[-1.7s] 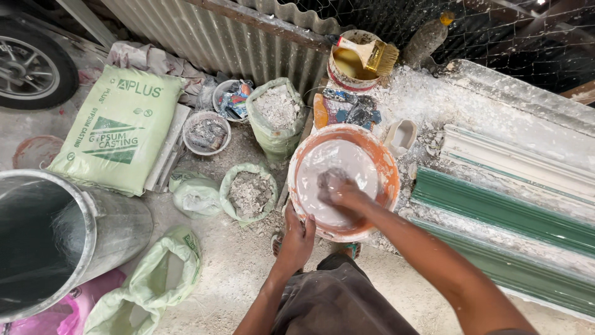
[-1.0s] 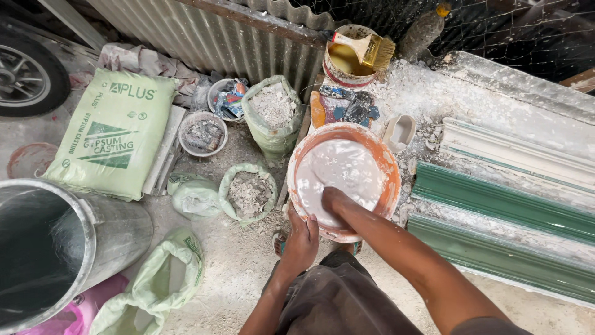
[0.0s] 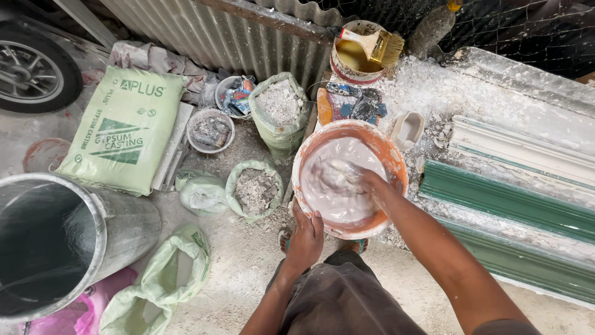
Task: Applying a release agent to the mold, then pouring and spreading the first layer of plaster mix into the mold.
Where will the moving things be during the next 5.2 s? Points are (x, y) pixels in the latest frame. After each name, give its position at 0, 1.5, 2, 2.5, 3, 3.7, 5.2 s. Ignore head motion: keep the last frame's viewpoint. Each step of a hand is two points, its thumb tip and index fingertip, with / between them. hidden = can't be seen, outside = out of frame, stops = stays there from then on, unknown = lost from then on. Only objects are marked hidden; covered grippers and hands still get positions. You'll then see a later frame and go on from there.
right hand: (328, 164)/(324, 177) (307, 187)/(314, 187) (333, 191)/(324, 172) (338, 207)/(343, 204) (331, 188)/(339, 184) (325, 194)/(327, 177) (344, 206)/(339, 194)

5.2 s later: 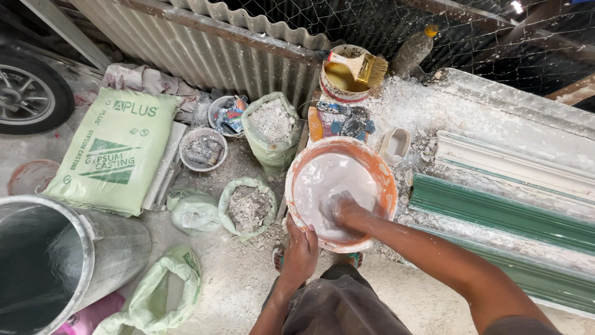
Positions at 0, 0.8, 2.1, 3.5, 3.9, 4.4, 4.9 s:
right hand: (337, 221)/(331, 209) (328, 229)/(331, 228) (331, 209)/(315, 181) (320, 221)/(316, 211) (335, 226)/(322, 194) (316, 223)/(322, 204) (323, 216)/(342, 217)

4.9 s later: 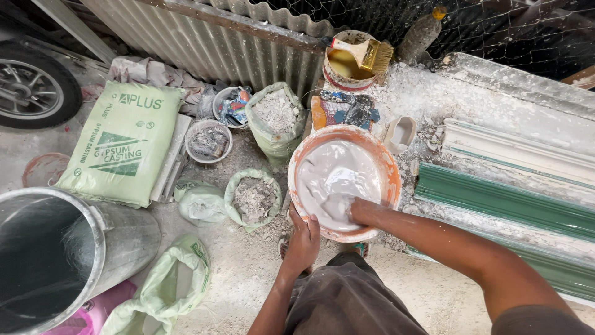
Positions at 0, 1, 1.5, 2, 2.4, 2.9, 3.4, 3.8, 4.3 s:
right hand: (329, 204)/(348, 206) (335, 218)/(336, 215) (332, 223)/(339, 222) (319, 209)/(308, 190) (342, 226)/(343, 211) (314, 194)/(323, 193) (333, 216)/(334, 215) (339, 210)/(338, 191) (319, 208)/(326, 203)

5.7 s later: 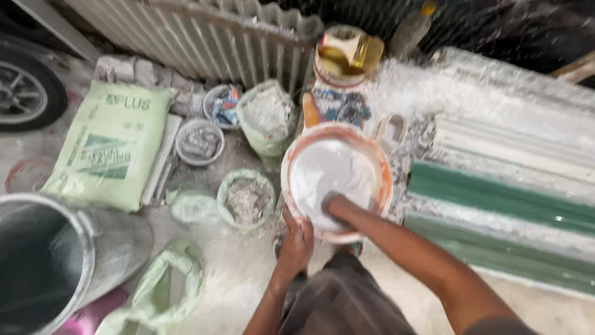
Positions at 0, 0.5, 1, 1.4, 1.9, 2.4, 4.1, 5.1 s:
right hand: (316, 206)/(321, 210) (321, 208)/(327, 210) (309, 194)/(307, 187) (331, 220)/(334, 218) (317, 203)/(322, 204) (304, 194)/(304, 192) (319, 202)/(308, 192) (311, 198)/(319, 201)

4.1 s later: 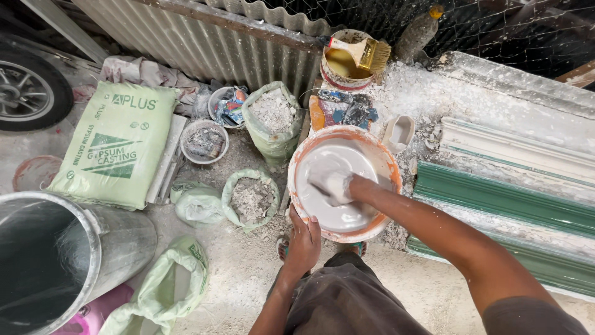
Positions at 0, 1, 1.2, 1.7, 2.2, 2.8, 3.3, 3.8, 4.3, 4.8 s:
right hand: (325, 200)/(314, 190) (316, 196)/(324, 199) (322, 206)/(328, 206) (336, 205)/(326, 182) (324, 215)/(338, 212) (320, 215)/(325, 219) (337, 205)/(335, 192) (331, 210)/(334, 210) (342, 170)/(328, 162) (325, 159)/(338, 178)

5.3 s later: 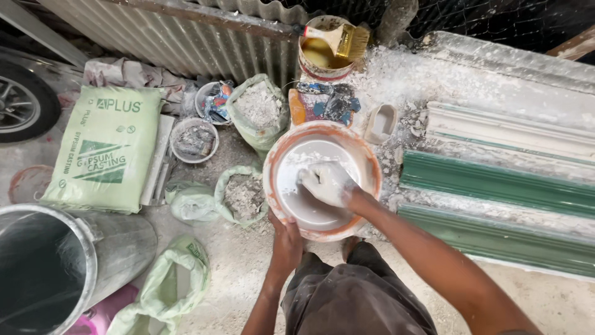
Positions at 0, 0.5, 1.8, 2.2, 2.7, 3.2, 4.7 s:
small white plastic scoop: (381, 124) (381, 124) (426, 173) (336, 181) (315, 180) (299, 180) (402, 163)
left hand: (296, 215)/(277, 200) (314, 258)/(308, 252) (424, 194)/(394, 180) (340, 188)/(313, 174) (309, 195)/(302, 177) (288, 184)/(280, 177) (391, 169)/(384, 159)
right hand: (305, 179)/(321, 187) (412, 167)/(419, 184) (471, 190)/(484, 203) (469, 188)/(479, 201) (465, 193)/(474, 208) (475, 196)/(484, 212) (488, 221)/(489, 231)

